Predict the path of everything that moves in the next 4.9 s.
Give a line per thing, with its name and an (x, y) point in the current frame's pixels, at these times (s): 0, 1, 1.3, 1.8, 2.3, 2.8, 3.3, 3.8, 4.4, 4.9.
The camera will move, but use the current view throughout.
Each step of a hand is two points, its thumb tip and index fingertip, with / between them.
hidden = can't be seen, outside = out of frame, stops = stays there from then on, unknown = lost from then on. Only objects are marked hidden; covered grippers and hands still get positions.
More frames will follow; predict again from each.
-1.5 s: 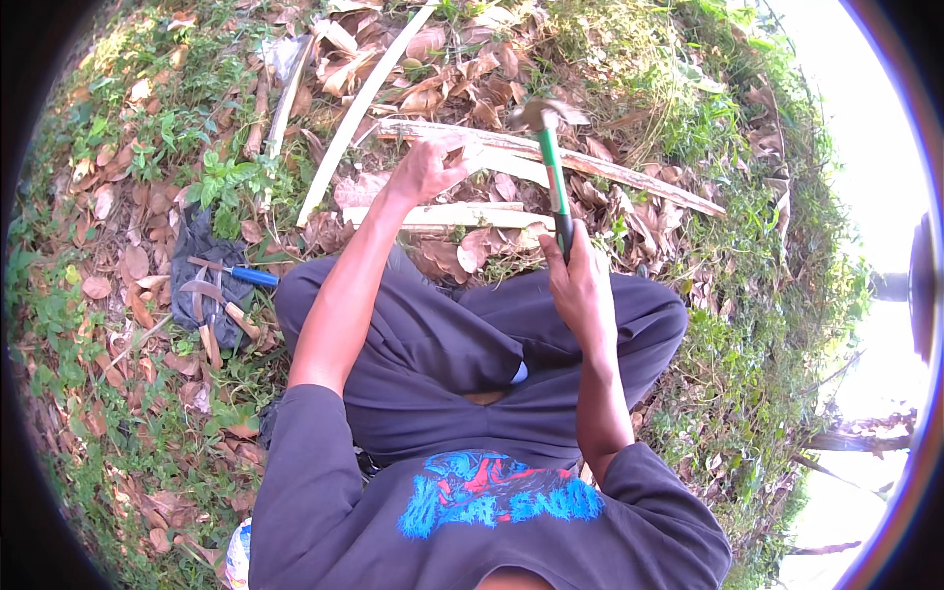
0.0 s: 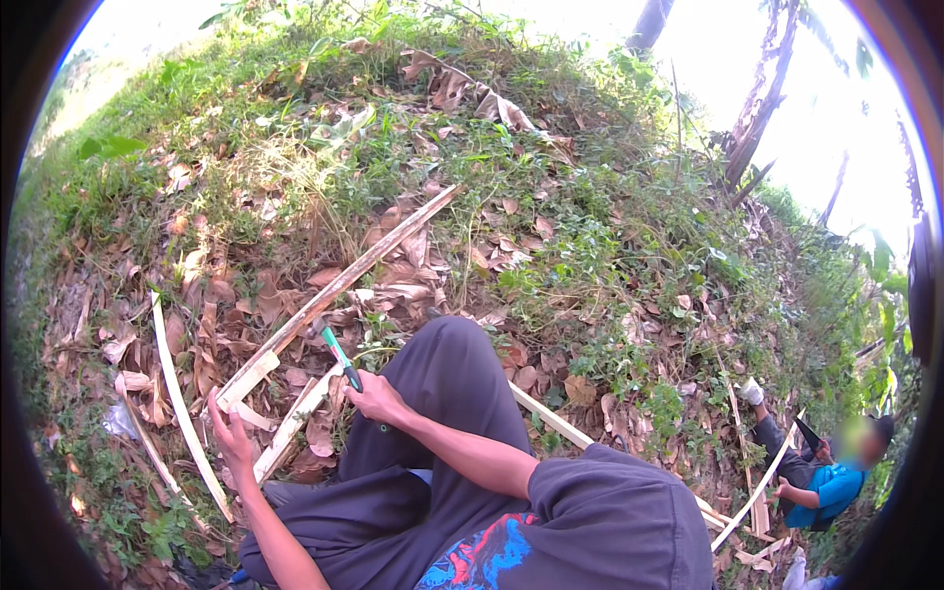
claw hammer with green and black handle: (344, 361) (343, 356) (352, 365) (340, 369) (339, 366) (289, 365) (267, 367) (302, 348) (291, 369) (269, 371)
left hand: (228, 407)/(214, 389) (234, 407)/(222, 393) (240, 404)/(224, 389) (242, 403)/(225, 386) (238, 401)/(221, 385) (243, 398)/(231, 385) (243, 391)/(230, 379) (232, 401)/(231, 378) (241, 396)/(244, 392) (236, 404)/(236, 389)
right hand: (343, 384)/(358, 390) (349, 384)/(362, 383) (366, 398)/(378, 397) (360, 400)/(371, 398) (357, 399)/(372, 399) (309, 399)/(326, 397) (297, 397)/(309, 403) (320, 386)/(330, 385) (317, 406)/(331, 409) (297, 401)/(316, 397)

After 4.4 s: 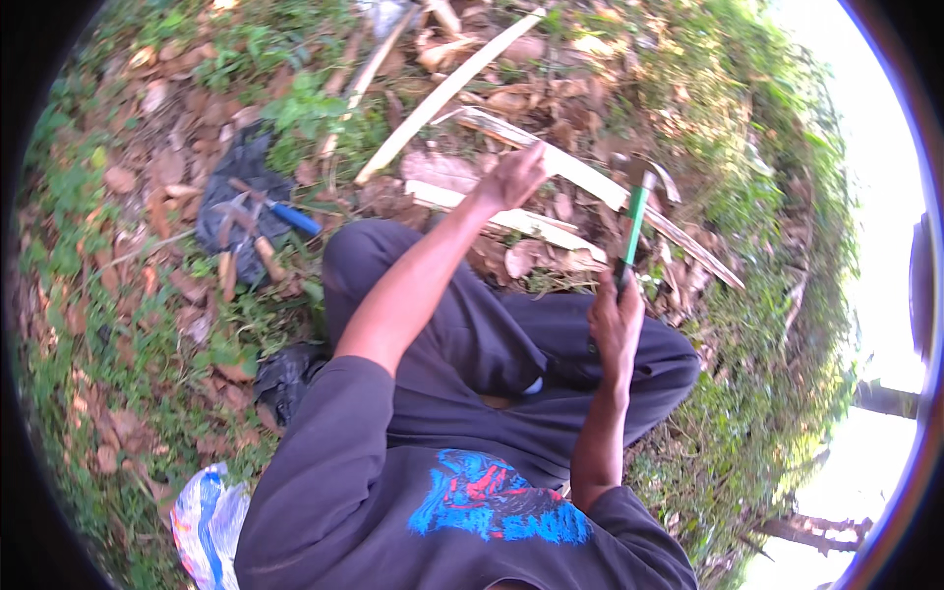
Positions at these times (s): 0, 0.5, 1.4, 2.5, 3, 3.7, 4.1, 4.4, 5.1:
claw hammer with green and black handle: (633, 233) (621, 208) (628, 206) (623, 214) (614, 213) (613, 222) (651, 258) (630, 289) (614, 294)
short L-shaped bamboo piece: (577, 174) (576, 171) (576, 171) (574, 177) (570, 177) (574, 183) (574, 191) (575, 201) (573, 160)
right hand: (606, 271)/(602, 285) (607, 250)/(610, 266) (605, 249)/(610, 267) (606, 256)/(608, 269) (601, 255)/(605, 267) (601, 263)/(604, 272) (627, 289)/(620, 304) (610, 317)/(604, 336) (595, 322)/(592, 341)

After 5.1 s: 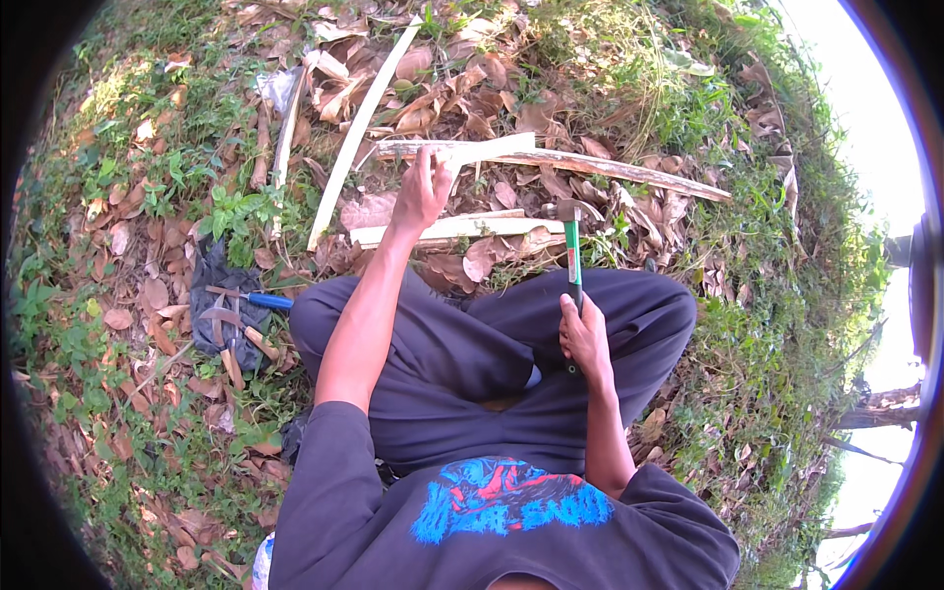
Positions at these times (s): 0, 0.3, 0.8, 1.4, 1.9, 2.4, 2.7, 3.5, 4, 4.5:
claw hammer with green and black handle: (574, 261) (574, 259) (567, 262) (556, 228) (505, 189) (534, 166) (531, 181) (512, 198) (498, 207) (523, 202)
short L-shaped bamboo piece: (481, 150) (481, 152) (480, 148) (482, 149) (476, 153) (482, 153) (485, 157) (483, 160) (499, 158) (489, 160)
left hand: (446, 165)/(440, 154) (446, 167)/(438, 155) (453, 170)/(447, 148) (456, 165)/(449, 151) (459, 164)/(451, 148) (461, 166)/(455, 155) (457, 166)/(452, 156) (462, 167)/(456, 159) stops
right hand: (564, 296)/(569, 315) (564, 296)/(569, 315) (558, 298)/(563, 315) (548, 272)/(553, 289) (509, 242)/(524, 234) (521, 233)/(535, 238) (516, 234)/(529, 245) (512, 243)/(524, 248) (506, 248)/(521, 251) (514, 246)/(524, 250)

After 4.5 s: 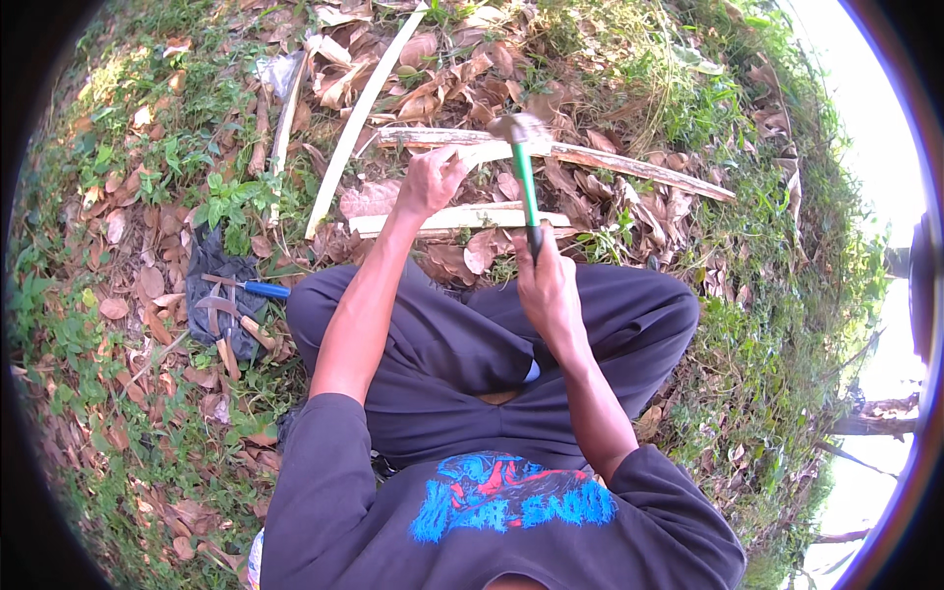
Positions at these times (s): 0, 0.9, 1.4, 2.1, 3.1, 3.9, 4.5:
claw hammer with green and black handle: (528, 195) (509, 209) (535, 196) (502, 196) (538, 191) (533, 179) (549, 213)
right hand: (518, 240)/(528, 244) (506, 249)/(518, 258) (511, 244)/(522, 251) (505, 244)/(518, 246) (517, 242)/(531, 250) (518, 238)/(532, 244) (540, 260)/(549, 271)

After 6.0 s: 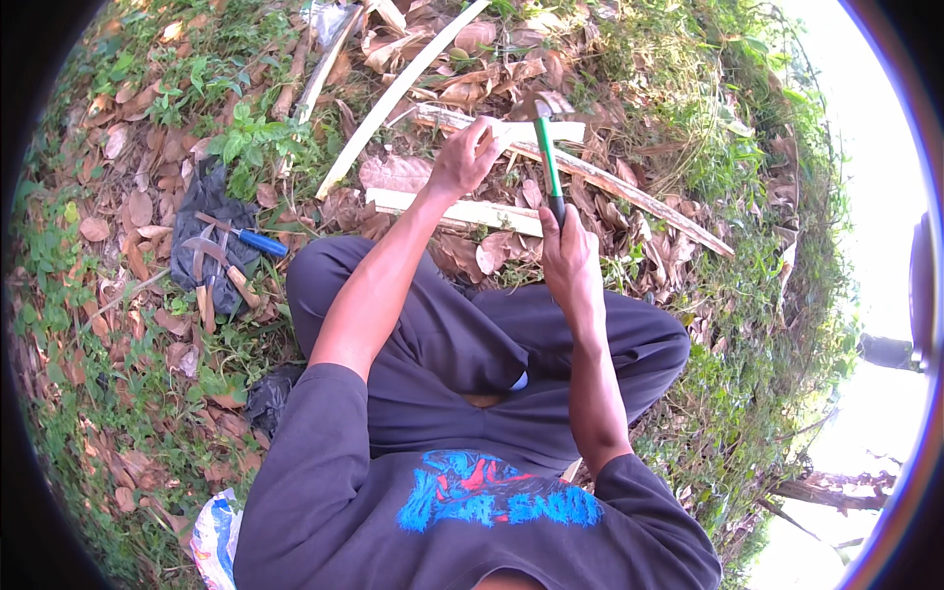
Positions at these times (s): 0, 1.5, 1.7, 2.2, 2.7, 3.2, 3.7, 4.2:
claw hammer with green and black handle: (550, 167) (592, 166) (549, 178) (577, 166) (601, 163) (562, 178) (550, 187) (596, 166)
right hand: (542, 215)/(553, 222) (566, 213)/(575, 230) (551, 222)/(562, 233) (561, 210)/(570, 226) (570, 213)/(574, 231) (556, 221)/(564, 232) (551, 224)/(559, 235) (566, 216)/(571, 233)

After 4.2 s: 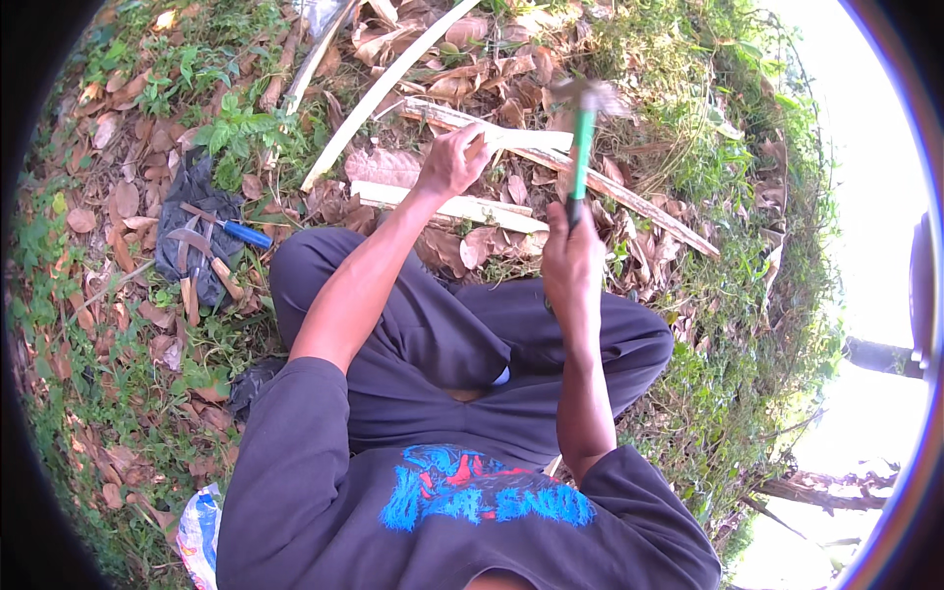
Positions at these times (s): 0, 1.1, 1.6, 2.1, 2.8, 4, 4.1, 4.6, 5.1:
claw hammer with green and black handle: (580, 164) (583, 154) (580, 166) (540, 187) (591, 161) (561, 248) (560, 246) (568, 260) (572, 245)
short L-shaped bamboo piece: (518, 139) (517, 137) (519, 143) (513, 143) (517, 140) (507, 140) (507, 139) (508, 116) (499, 124)
left hand: (489, 145)/(485, 131) (489, 145)/(484, 130) (491, 143)/(484, 125) (486, 145)/(481, 130) (487, 145)/(481, 133) (474, 161)/(469, 136) (473, 161)/(468, 137) (493, 140)/(487, 134) (482, 146)/(480, 158)
right hand: (548, 213)/(554, 230) (550, 210)/(556, 225) (555, 206)/(557, 223) (535, 222)/(542, 235) (555, 209)/(559, 227) (548, 292)/(545, 309) (546, 292)/(545, 309) (552, 308)/(551, 324) (558, 288)/(553, 299)

